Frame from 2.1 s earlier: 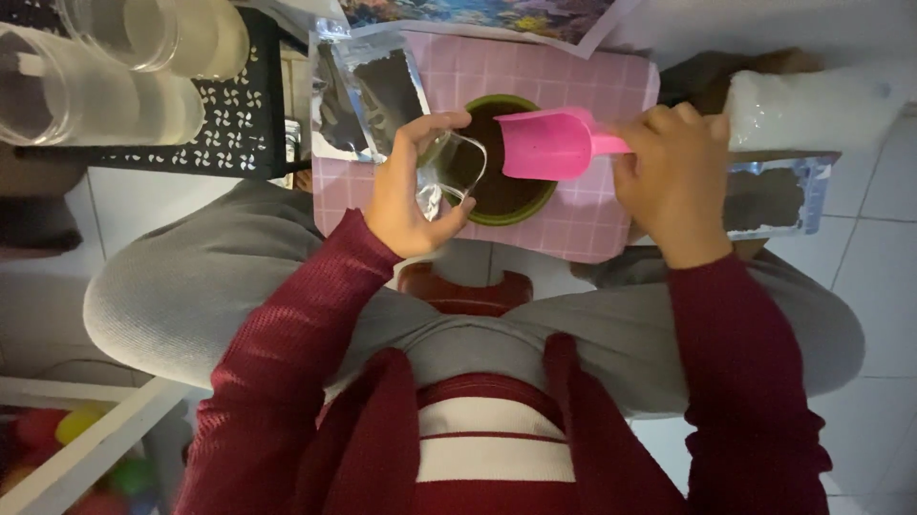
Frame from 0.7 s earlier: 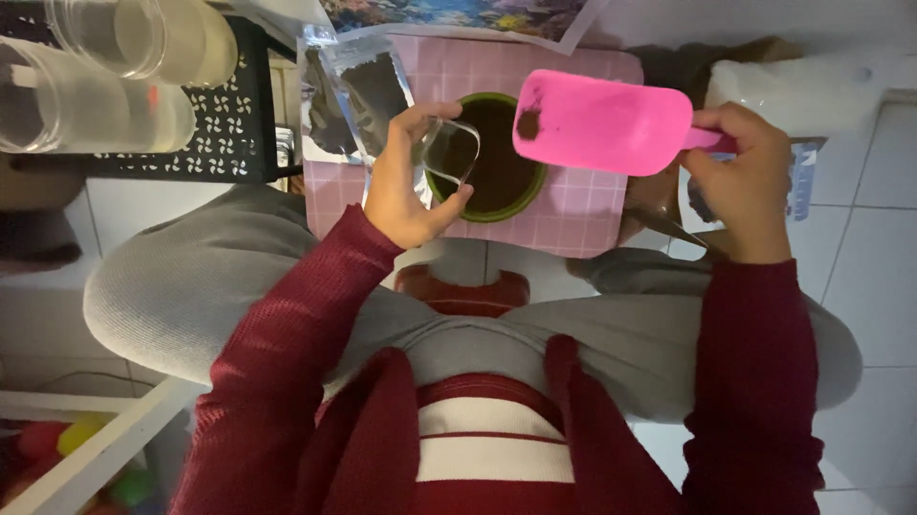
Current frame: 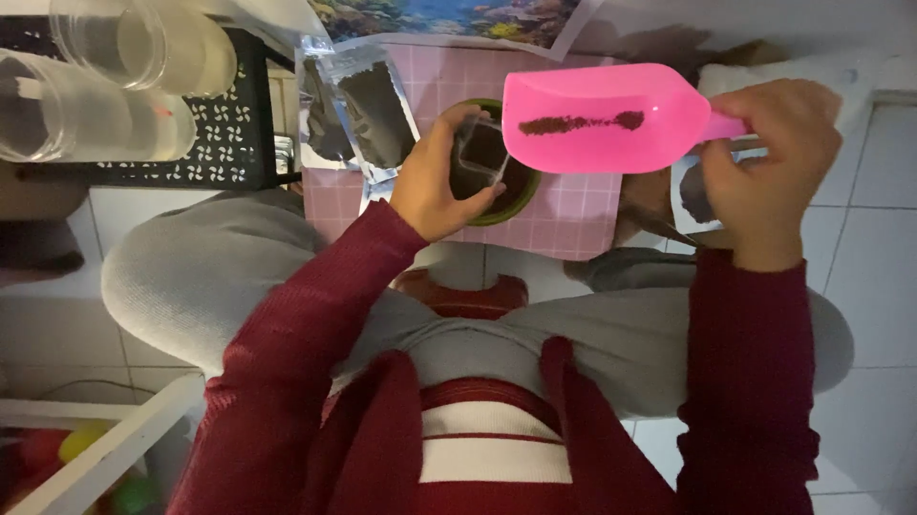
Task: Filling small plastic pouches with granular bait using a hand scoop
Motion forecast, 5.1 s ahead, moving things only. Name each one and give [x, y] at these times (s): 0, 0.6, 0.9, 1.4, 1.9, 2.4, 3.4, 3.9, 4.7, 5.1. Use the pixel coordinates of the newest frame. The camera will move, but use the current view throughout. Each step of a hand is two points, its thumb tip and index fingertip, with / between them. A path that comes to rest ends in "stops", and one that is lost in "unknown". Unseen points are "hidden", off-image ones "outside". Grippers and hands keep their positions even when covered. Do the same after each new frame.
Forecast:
pink plastic hand scoop: [628, 120] [596, 134] [596, 138] [616, 133] [592, 130] [553, 145] [548, 155] [562, 157] [572, 142] [582, 136]
clear zip pouch of bait: [477, 154] [480, 170] [479, 171] [479, 166] [442, 163] stops
left hand: [494, 191]/[474, 110] [499, 195]/[481, 117] [499, 195]/[482, 118] [497, 197]/[482, 119] [460, 201]/[436, 124] [460, 205]/[436, 121] [466, 193]/[437, 118] [466, 190]/[437, 120] stops
right hand: [715, 126]/[706, 120] [709, 127]/[679, 120] [705, 127]/[678, 123] [729, 128]/[707, 121] [679, 134]/[658, 114] [616, 150]/[588, 122] [601, 171]/[589, 148] [610, 180]/[608, 165] [619, 159]/[618, 150] [627, 151]/[630, 149]

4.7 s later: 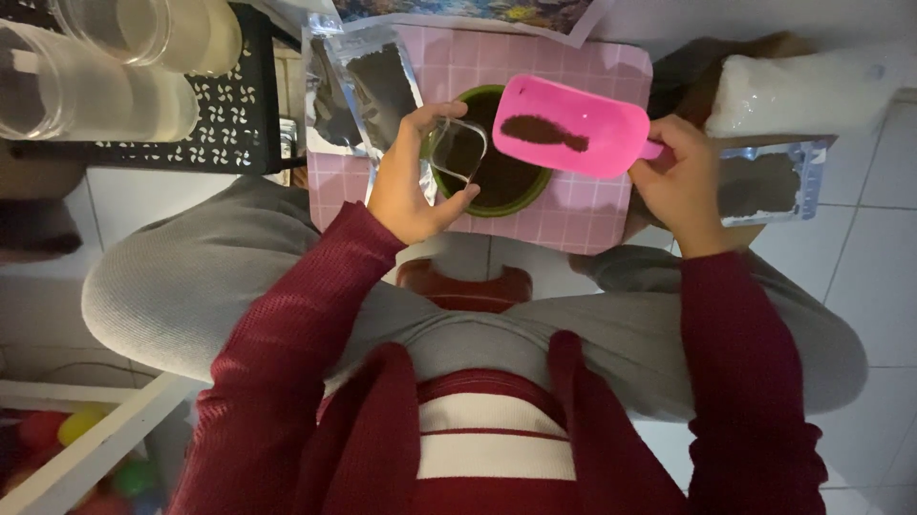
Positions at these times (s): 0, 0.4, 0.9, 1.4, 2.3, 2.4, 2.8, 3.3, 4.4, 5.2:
pink plastic hand scoop: [585, 132] [595, 125] [631, 114] [608, 127] [596, 131] [598, 127] [590, 128] [623, 110] [573, 142] [573, 142]
clear zip pouch of bait: [453, 153] [459, 152] [474, 154] [482, 159] [486, 163] [488, 167] [485, 167] [471, 150] [516, 138] [537, 112]
left hand: [476, 179]/[449, 104] [481, 182]/[456, 106] [490, 190]/[469, 112] [499, 191]/[479, 112] [503, 190]/[482, 109] [501, 191]/[482, 113] [501, 189]/[482, 113] [487, 191]/[464, 108] [517, 189]/[499, 126] [475, 124]/[494, 139]
right hand: [632, 150]/[632, 141] [641, 142]/[644, 140] [693, 129]/[700, 122] [687, 137]/[678, 119] [708, 124]/[661, 114] [715, 106]/[664, 115] [694, 104]/[657, 106] [731, 123]/[688, 88] [504, 186]/[516, 158] [576, 144]/[556, 143]

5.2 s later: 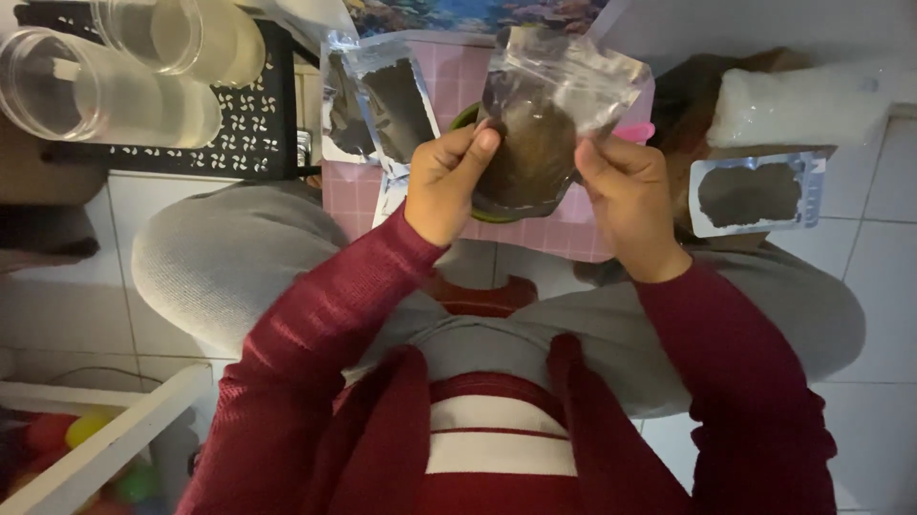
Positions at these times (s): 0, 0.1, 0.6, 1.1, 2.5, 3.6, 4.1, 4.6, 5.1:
clear zip pouch of bait: [547, 123] [553, 120] [556, 146] [562, 144] [533, 154] [531, 124] [532, 128] [533, 140] [544, 145]
left hand: [489, 134]/[506, 148] [490, 134]/[511, 143] [552, 214]/[526, 141] [524, 166]/[528, 165] [532, 196]/[515, 170] [473, 144]/[483, 122] [471, 139]/[482, 125] [473, 146]/[480, 136] [490, 147]/[495, 136]
right hand: [584, 153]/[565, 151] [588, 131]/[567, 158] [541, 162]/[568, 126] [572, 135]/[572, 132] [543, 160]/[545, 142] [562, 158]/[552, 150] [593, 151]/[577, 133] [575, 164]/[564, 153] [580, 146]/[590, 204]

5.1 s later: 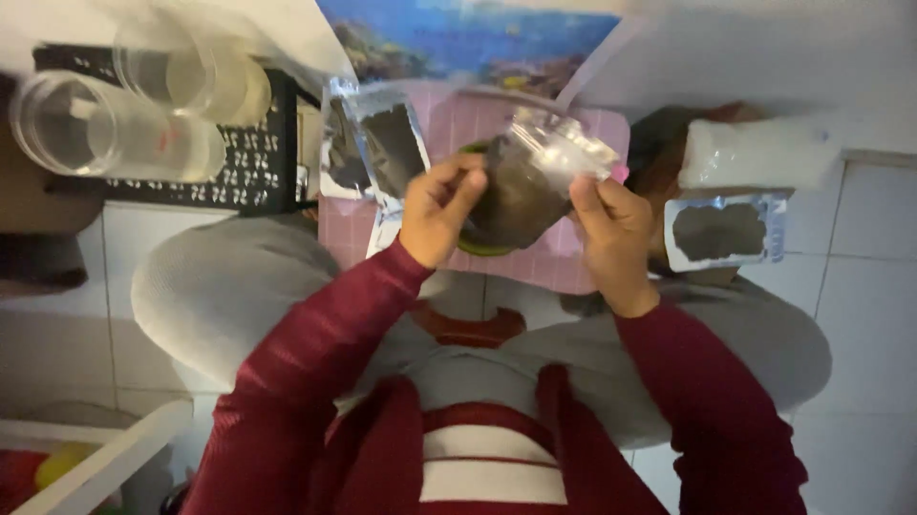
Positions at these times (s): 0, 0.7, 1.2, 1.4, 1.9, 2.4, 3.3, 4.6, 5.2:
pink plastic hand scoop: [565, 186] [565, 186] [565, 186] [565, 186] [565, 186] [565, 186] [565, 186] [535, 189] [549, 194]
clear zip pouch of bait: [534, 177] [532, 159] [549, 183] [539, 190] [525, 171] [517, 161] [514, 167] [417, 177] [429, 184]
left hand: [484, 178]/[487, 167] [520, 229]/[505, 189] [521, 226]/[511, 206] [521, 224]/[511, 198] [475, 168]/[485, 193] [462, 174]/[477, 164] [461, 172]/[473, 160] [447, 203]/[401, 129] [457, 212]/[417, 132]
right hand: [569, 179]/[578, 233] [527, 212]/[544, 194] [523, 200]/[549, 175] [512, 205]/[541, 183] [557, 189]/[558, 203] [586, 180]/[615, 116] [527, 192]/[543, 239] [554, 180]/[575, 185] [585, 184]/[602, 190]

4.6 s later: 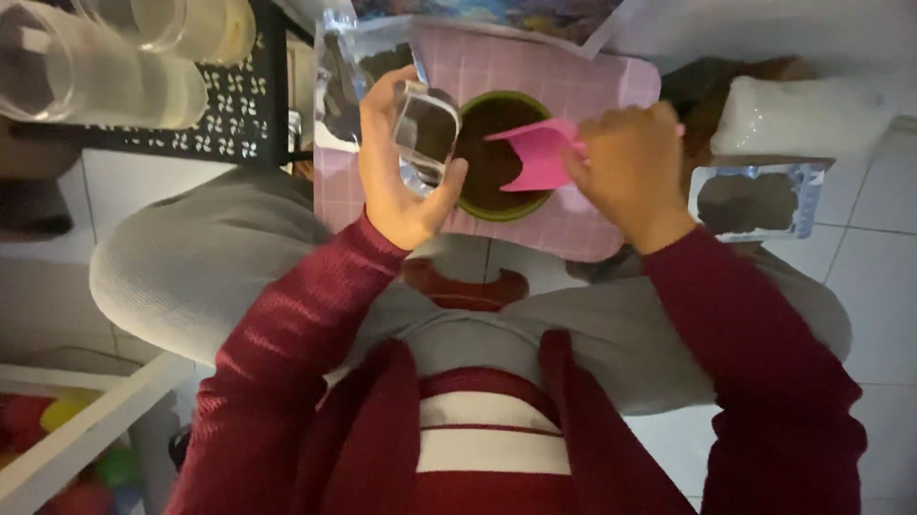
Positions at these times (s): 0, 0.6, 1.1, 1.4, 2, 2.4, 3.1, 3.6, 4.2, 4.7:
pink plastic hand scoop: [550, 154] [564, 160] [601, 166] [621, 151] [664, 121] [641, 133] [636, 131] [630, 139] [658, 113] [548, 152]
clear zip pouch of bait: [424, 136] [437, 144] [440, 140] [444, 134] [493, 150] [493, 155] [496, 156] [495, 159] [459, 128] [447, 126]
left hand: [455, 166]/[408, 78] [466, 177]/[425, 82] [467, 174]/[429, 77] [469, 166]/[433, 69] [510, 194]/[493, 107] [499, 193]/[496, 107] [504, 196]/[498, 104] [503, 195]/[497, 106] [490, 154]/[444, 72] [483, 151]/[437, 73]
right hand: [571, 144]/[593, 152] [604, 150]/[622, 158] [654, 161]/[662, 168] [683, 151]/[689, 161] [739, 112]/[756, 118] [721, 114]/[744, 117] [719, 110]/[740, 125] [711, 111]/[733, 132] [719, 112]/[748, 108] [587, 140]/[606, 149]

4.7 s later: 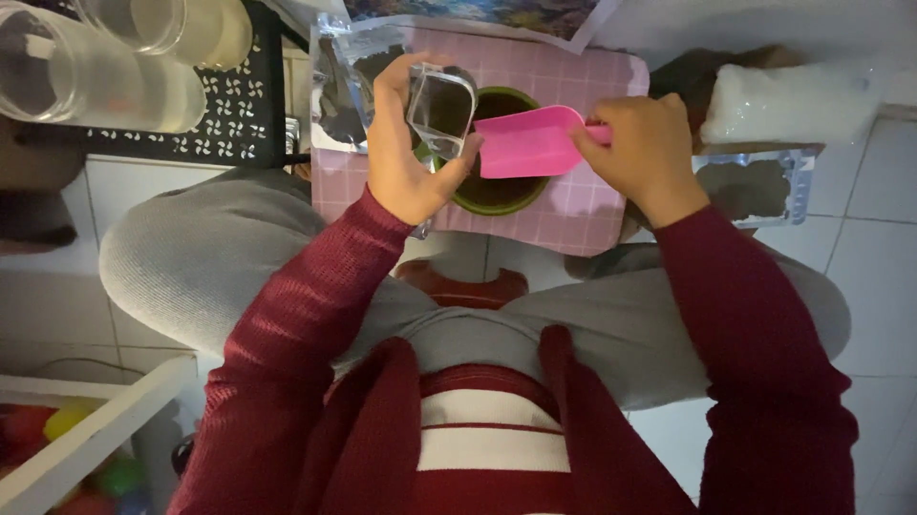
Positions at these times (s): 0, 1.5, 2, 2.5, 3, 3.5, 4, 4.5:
pink plastic hand scoop: [542, 142] [628, 119] [657, 95] [657, 76] [640, 93] [628, 100] [621, 109] [619, 115]
clear zip pouch of bait: [440, 113] [448, 110] [474, 127] [492, 139] [496, 142] [497, 145] [496, 147] [500, 153]
left hand: [477, 138]/[429, 59] [479, 133]/[434, 56] [502, 159]/[471, 90] [520, 185]/[488, 92] [524, 188]/[491, 92] [526, 190]/[496, 92] [525, 192]/[497, 94] [527, 194]/[504, 98]
right hand: [580, 129]/[599, 137] [690, 120]/[699, 114] [726, 96]/[737, 101] [727, 66]/[752, 71] [714, 76]/[746, 83] [703, 74]/[732, 86] [695, 91]/[727, 94] [677, 96]/[722, 114]

